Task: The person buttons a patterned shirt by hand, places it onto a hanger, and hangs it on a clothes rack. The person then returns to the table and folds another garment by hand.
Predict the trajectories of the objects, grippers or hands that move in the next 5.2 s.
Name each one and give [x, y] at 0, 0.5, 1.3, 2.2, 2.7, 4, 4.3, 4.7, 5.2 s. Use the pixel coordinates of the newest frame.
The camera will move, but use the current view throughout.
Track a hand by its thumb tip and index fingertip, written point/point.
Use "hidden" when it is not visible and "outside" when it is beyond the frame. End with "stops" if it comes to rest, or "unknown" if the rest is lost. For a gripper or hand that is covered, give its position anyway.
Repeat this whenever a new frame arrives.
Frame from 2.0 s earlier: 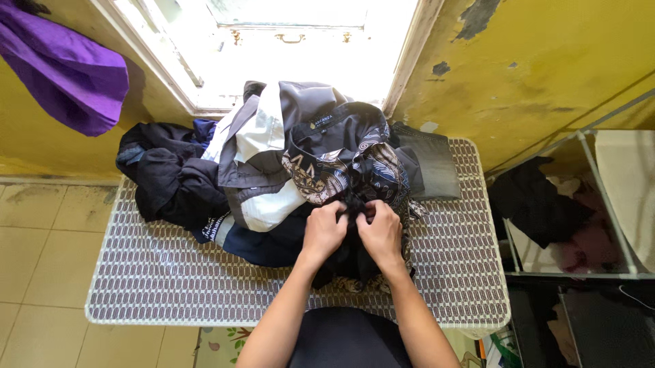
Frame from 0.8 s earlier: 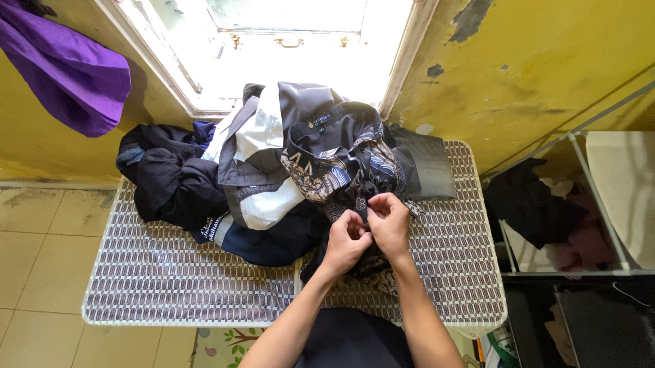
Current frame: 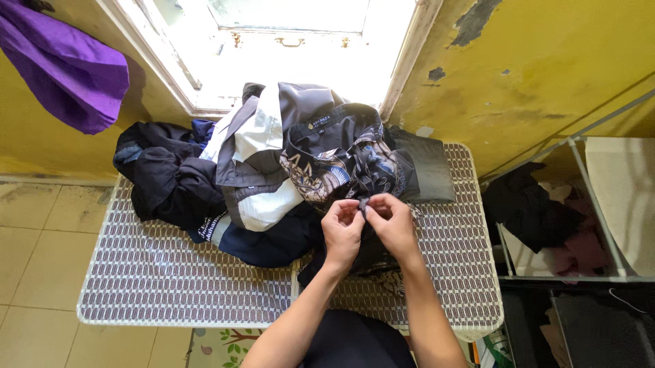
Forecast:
left hand: [363, 210]/[360, 207] [361, 218]/[361, 215] [351, 205]/[351, 204] [358, 229]/[356, 228] [362, 235]/[360, 233] [356, 230]/[357, 226] [356, 226]/[354, 224] [351, 225]/[347, 225] [353, 226]/[347, 220]
right hand: [367, 209]/[368, 204] [368, 217]/[370, 212] [375, 211]/[371, 205] [367, 227]/[367, 225] [377, 235]/[374, 233] [362, 232]/[362, 231] [358, 233]/[362, 229] [357, 229]/[357, 228] [360, 225]/[358, 228]

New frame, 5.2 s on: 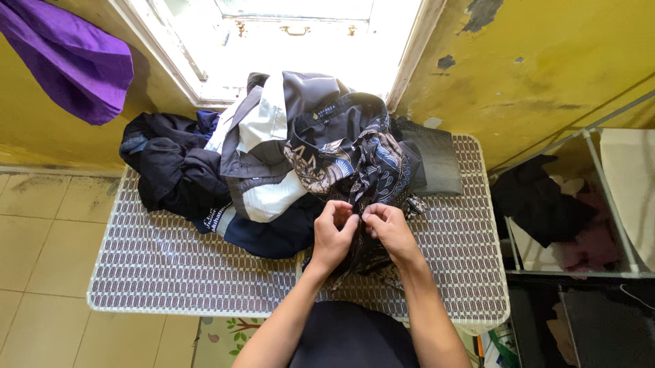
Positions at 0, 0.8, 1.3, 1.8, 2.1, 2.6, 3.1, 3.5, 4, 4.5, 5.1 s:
left hand: [356, 216]/[350, 209] [362, 188]/[349, 172] [354, 182]/[349, 182] [351, 192]/[346, 189] [346, 189]/[348, 187] [349, 196]/[348, 200] [344, 199]/[342, 196] [346, 199]/[342, 199] [348, 201]/[342, 200] [344, 203]/[343, 200] [352, 202]/[345, 203]
right hand: [364, 215]/[362, 218] [368, 126]/[366, 132] [360, 157]/[363, 152] [365, 200]/[370, 193] [364, 193]/[365, 189] [367, 196]/[365, 194] [359, 212]/[357, 203] [358, 210]/[357, 205] [355, 209]/[357, 208] [362, 203]/[361, 206] [362, 202]/[359, 202]

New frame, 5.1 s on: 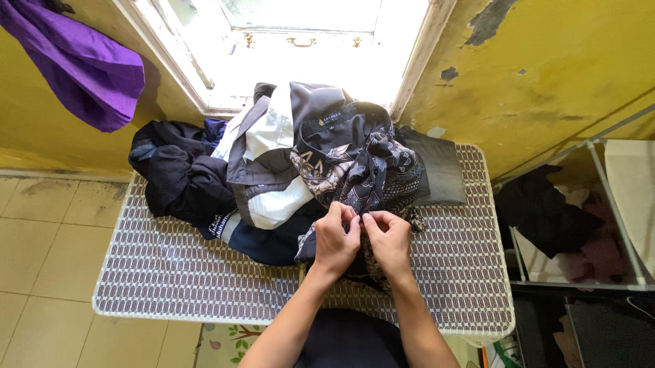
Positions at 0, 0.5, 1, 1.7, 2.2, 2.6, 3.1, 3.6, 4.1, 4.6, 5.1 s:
left hand: [357, 215]/[350, 215] [354, 212]/[345, 214] [359, 213]/[349, 215] [356, 216]/[348, 215] [360, 218]/[356, 213] [340, 205]/[346, 200] [355, 229]/[347, 215] [353, 210]/[358, 210] [363, 212]/[357, 214] [342, 212]/[339, 216] [315, 206]/[312, 209]
right hand: [366, 214]/[363, 215] [364, 219]/[362, 217] [361, 217]/[363, 218] [364, 216]/[361, 220] [362, 199]/[357, 199] [349, 206]/[354, 198] [359, 186]/[361, 184] [362, 175]/[364, 175] [363, 174]/[364, 176] [354, 216]/[356, 205] [359, 218]/[360, 211]

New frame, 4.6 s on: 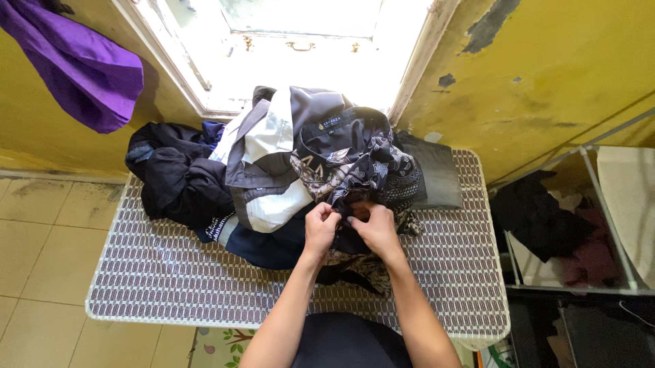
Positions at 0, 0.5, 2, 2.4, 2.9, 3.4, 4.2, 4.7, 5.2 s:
left hand: [339, 214]/[337, 217] [313, 207]/[310, 210] [356, 233]/[348, 235] [355, 228]/[350, 228] [351, 219]/[346, 220] [345, 211]/[341, 213] [350, 225]/[348, 228] [352, 224]/[350, 229] [352, 221]/[352, 224]
right hand: [351, 218]/[353, 207] [356, 219]/[358, 212] [365, 218]/[366, 217] [359, 221]/[360, 217] [363, 231]/[361, 217] [353, 229]/[355, 221] [358, 228]/[358, 224] stops

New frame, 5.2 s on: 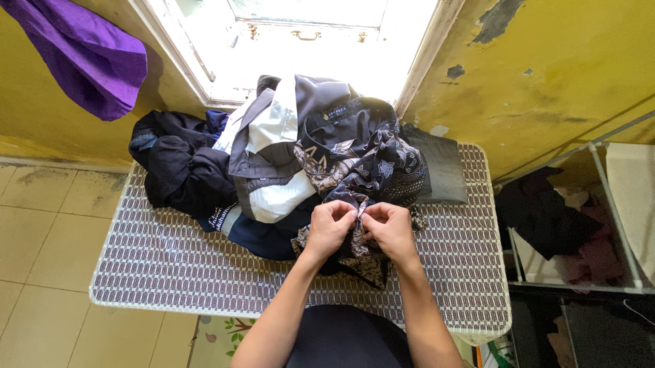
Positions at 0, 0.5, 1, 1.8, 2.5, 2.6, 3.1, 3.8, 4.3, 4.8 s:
left hand: [355, 211]/[355, 213] [353, 212]/[353, 213] [353, 217]/[348, 214] [355, 222]/[352, 221] [350, 212]/[348, 211] [346, 216]/[347, 214] [362, 247]/[350, 225] [356, 241]/[359, 231] [315, 163]/[319, 137] [305, 132]/[313, 129]
right hand: [362, 214]/[361, 213] [355, 219]/[357, 216] [358, 217]/[357, 218] [366, 214]/[368, 213] [353, 227]/[361, 207] [357, 224]/[361, 211] [363, 216]/[368, 200] [370, 217]/[375, 207] [414, 164]/[415, 164] [384, 117]/[394, 117]

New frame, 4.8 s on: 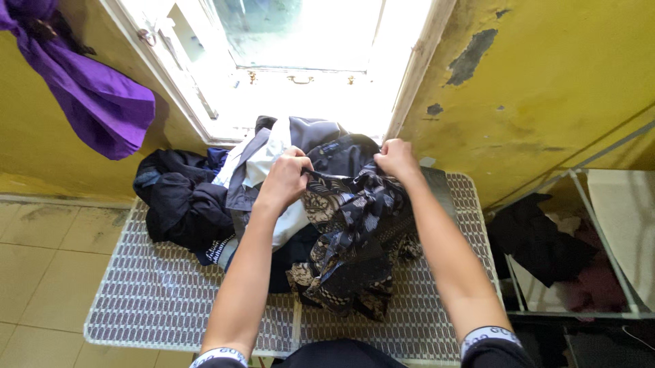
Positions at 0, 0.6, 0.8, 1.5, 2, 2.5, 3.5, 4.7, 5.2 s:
black patterned batik shirt: [355, 220] [360, 243] [362, 248] [358, 240] [363, 241] [390, 249] [475, 216] [306, 232] [306, 230]
left hand: [303, 174]/[310, 171] [325, 177]/[330, 175] [331, 185]/[332, 187] [317, 174]/[321, 172] [322, 178]/[324, 174] [366, 179]/[366, 169] [413, 201]/[406, 205] [239, 165]/[231, 167] [292, 175]/[307, 166]
right hand: [375, 155]/[384, 155] [383, 173]/[380, 159] [395, 187]/[389, 174] [403, 186]/[374, 179] [401, 180]/[392, 177] [427, 181]/[450, 173] [588, 130]/[588, 106] [373, 149]/[363, 146] [335, 161]/[310, 138]

